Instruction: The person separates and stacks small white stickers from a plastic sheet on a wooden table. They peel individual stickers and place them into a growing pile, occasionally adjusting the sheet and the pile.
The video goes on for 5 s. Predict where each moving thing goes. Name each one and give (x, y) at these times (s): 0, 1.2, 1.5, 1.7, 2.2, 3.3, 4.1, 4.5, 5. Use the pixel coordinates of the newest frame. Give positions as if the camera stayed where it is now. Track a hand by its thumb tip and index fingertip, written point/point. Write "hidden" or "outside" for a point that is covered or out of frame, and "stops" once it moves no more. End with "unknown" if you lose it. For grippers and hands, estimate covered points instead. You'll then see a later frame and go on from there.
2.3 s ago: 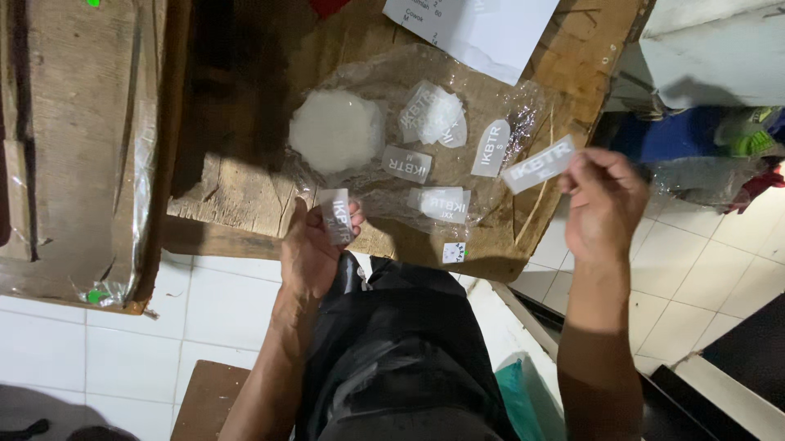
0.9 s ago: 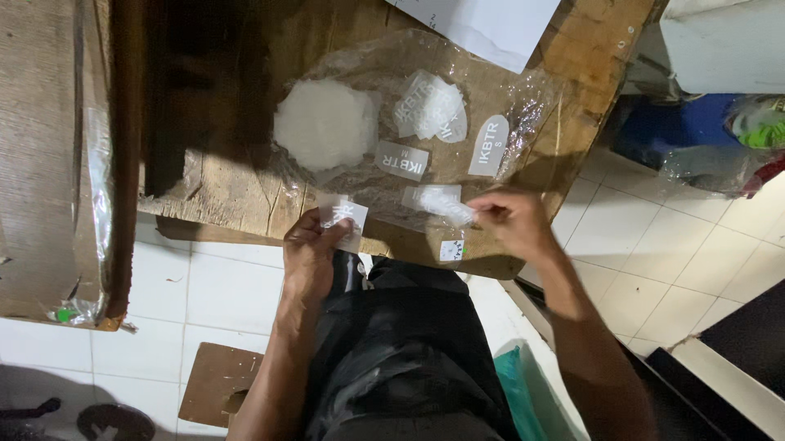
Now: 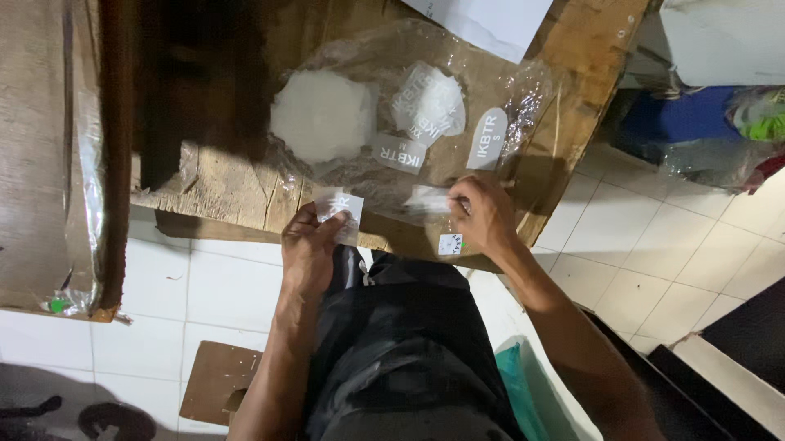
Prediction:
large stack of white stickers: (321, 116) (321, 116) (321, 116) (321, 116) (321, 116) (321, 125) (265, 207) (238, 207) (238, 202)
small bunch of IKBTR stickers: (339, 214) (392, 214) (396, 207) (398, 208) (348, 212) hidden hidden hidden hidden
translucent IKBTR sticker: hidden (413, 210) (452, 206) (440, 209) (440, 209) hidden hidden hidden hidden
left hand: (348, 214)/(336, 200) (410, 221)/(393, 207) (350, 185)/(399, 195) (336, 181)/(395, 196) (356, 198)/(355, 192) (319, 167)/(315, 155) (261, 202)/(250, 184) (226, 209)/(212, 195) (223, 204)/(214, 194)
right hand: (450, 204)/(452, 196) (425, 226)/(429, 195) (469, 204)/(475, 190) (470, 204)/(479, 183) (458, 191)/(465, 174) (346, 122)/(368, 110) (287, 212)/(300, 187) (325, 152)/(305, 87) (331, 149)/(317, 107)

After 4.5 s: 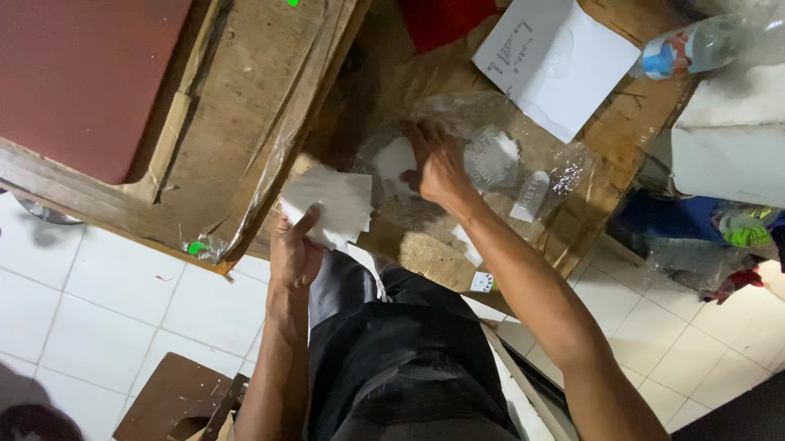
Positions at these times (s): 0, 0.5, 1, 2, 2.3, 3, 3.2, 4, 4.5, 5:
large stack of white stickers: (326, 206) (329, 201) (324, 203) (352, 178) (337, 179) (327, 201) (326, 209) (363, 183) (340, 178) (342, 177)
IKBTR M sticker: (459, 194) (459, 194) (459, 194) (459, 194) (459, 194) (459, 194) (459, 194) (420, 200) (408, 197) (408, 197)
small pile of IKBTR stickers: (492, 158) (492, 158) (492, 158) (492, 158) (492, 158) (492, 158) (492, 158) (492, 158) (475, 146) (444, 136)
left hand: (319, 205)/(309, 191) (322, 199)/(313, 190) (317, 203)/(306, 195) (381, 169)/(337, 170) (336, 170)/(321, 157) (322, 195)/(314, 185) (323, 204)/(317, 187) (356, 181)/(360, 174) (331, 176)/(335, 163) (336, 175)/(338, 161)
right hand: (400, 177)/(403, 122) (404, 176)/(404, 140) (399, 176)/(399, 150) (371, 201)/(378, 167) (424, 202)/(430, 190) (429, 217)/(427, 216) (524, 190)/(529, 179) (425, 216)/(431, 206) (456, 174)/(479, 157) (450, 180)/(481, 148)

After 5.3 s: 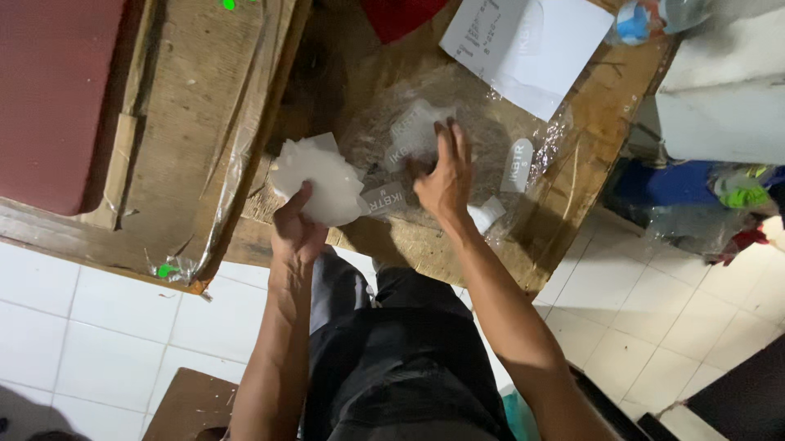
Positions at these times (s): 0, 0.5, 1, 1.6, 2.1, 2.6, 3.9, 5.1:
rounded IKBTR S sticker: (518, 165) (518, 165) (518, 165) (518, 165) (525, 178) (542, 155) (533, 161) (533, 161)
small pile of IKBTR stickers: (421, 130) (422, 125) (445, 128) stops
right hand: (408, 160)/(436, 125) (417, 158)/(435, 136) (428, 171)/(433, 162) (457, 211)/(465, 192) (516, 187)/(534, 163) (540, 145)/(563, 128) (416, 190)/(414, 184) (395, 193)/(398, 179)

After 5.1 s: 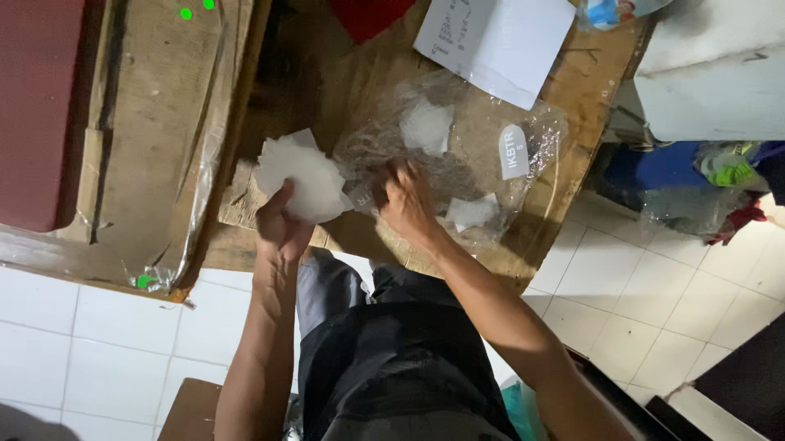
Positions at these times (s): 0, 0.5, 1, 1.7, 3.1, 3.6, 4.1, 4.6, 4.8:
large stack of white stickers: (300, 179) (302, 178) (302, 179) (281, 206) (360, 202) (422, 196) (405, 204) (399, 193) (366, 208)
rounded IKBTR S sticker: (514, 152) (514, 152) (492, 154) hidden (516, 139) stops
translucent IKBTR sticker: hidden hidden hidden hidden hidden hidden (429, 186) (479, 182) (544, 187)
left hand: (291, 178)/(294, 163) (290, 178)/(294, 160) (290, 177)/(297, 164) (269, 208)/(276, 194) (342, 206)/(342, 198) (418, 194)/(402, 185) (395, 192)/(392, 191) (380, 190)/(380, 186) (346, 203)/(335, 232)
right hand: (379, 190)/(380, 176) (413, 188)/(419, 168) (503, 163)/(496, 154) (390, 175)/(387, 169) (517, 158)/(529, 98) (450, 204)/(488, 168) (446, 189)/(455, 185) (510, 195)/(516, 181) (577, 221)/(581, 201)

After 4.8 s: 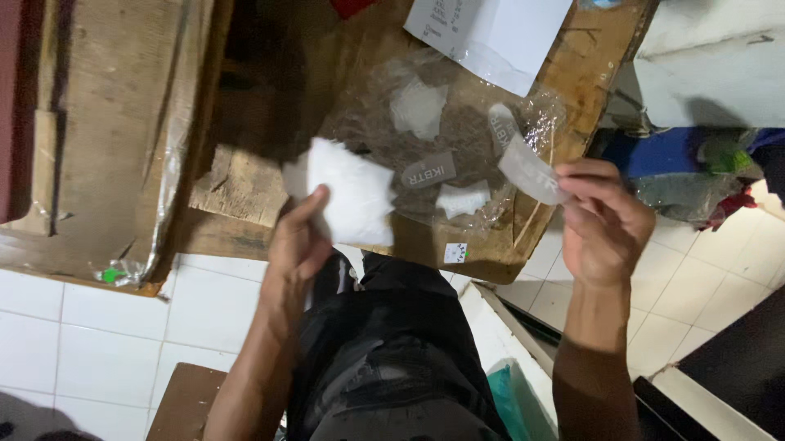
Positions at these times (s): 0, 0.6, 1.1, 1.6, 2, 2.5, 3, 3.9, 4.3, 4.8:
large stack of white stickers: (347, 194) (323, 231) (324, 229) (361, 195) (379, 182) (350, 186) (372, 182) (382, 184) (342, 186) (369, 182)
translucent IKBTR sticker: (531, 173) (427, 170) (427, 170) (427, 170) (427, 170) (427, 170) hidden hidden hidden hidden
IKBTR XXL sticker: hidden (481, 169) (446, 130) hidden hidden hidden hidden hidden hidden hidden
translucent IKBTR sticker: hidden hidden hidden hidden (412, 165) (465, 99) hidden hidden hidden hidden
translucent IKBTR sticker: hidden hidden hidden hidden hidden hidden hidden (407, 152) (414, 104) hidden
left hand: (327, 189)/(314, 219) (298, 229)/(298, 216) (302, 224)/(299, 214) (348, 183)/(352, 185) (371, 178)/(363, 175) (335, 173)/(338, 174) (359, 178)/(359, 171) (378, 177)/(366, 167) (330, 185)/(334, 181) (369, 178)/(358, 169)
right hand: (565, 209)/(570, 189) (499, 173)/(512, 154) (467, 131)/(482, 109) (445, 110)/(461, 88) (421, 186)/(432, 165) (489, 127)/(486, 118) (379, 202)/(403, 168) (433, 165)/(433, 158) (425, 140)/(416, 131) (402, 177)/(408, 167)

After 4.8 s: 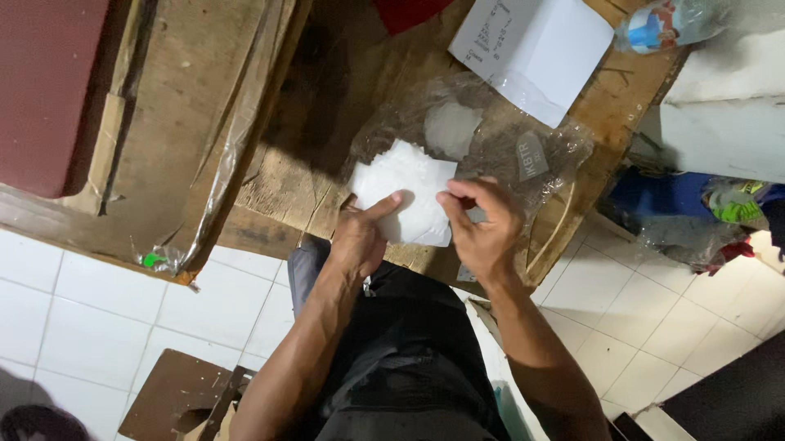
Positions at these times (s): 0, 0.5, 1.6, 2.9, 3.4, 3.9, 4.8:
large stack of white stickers: (404, 195) (403, 192) (399, 194) (388, 201) (405, 196) (402, 197) (352, 215)
IKBTR M sticker: hidden hidden hidden hidden hidden (429, 183) (446, 182)
left hand: (404, 190)/(391, 180) (392, 190)/(384, 186) (386, 182)/(384, 183) (360, 197)/(367, 209) (404, 193)/(392, 188) (400, 188)/(389, 181) (344, 199)/(342, 197)
right hand: (438, 194)/(446, 185) (467, 199)/(465, 183) (436, 195)/(445, 195) (426, 222)/(437, 206) (434, 211)/(440, 208) (429, 199)/(439, 197) (464, 195)/(468, 173)

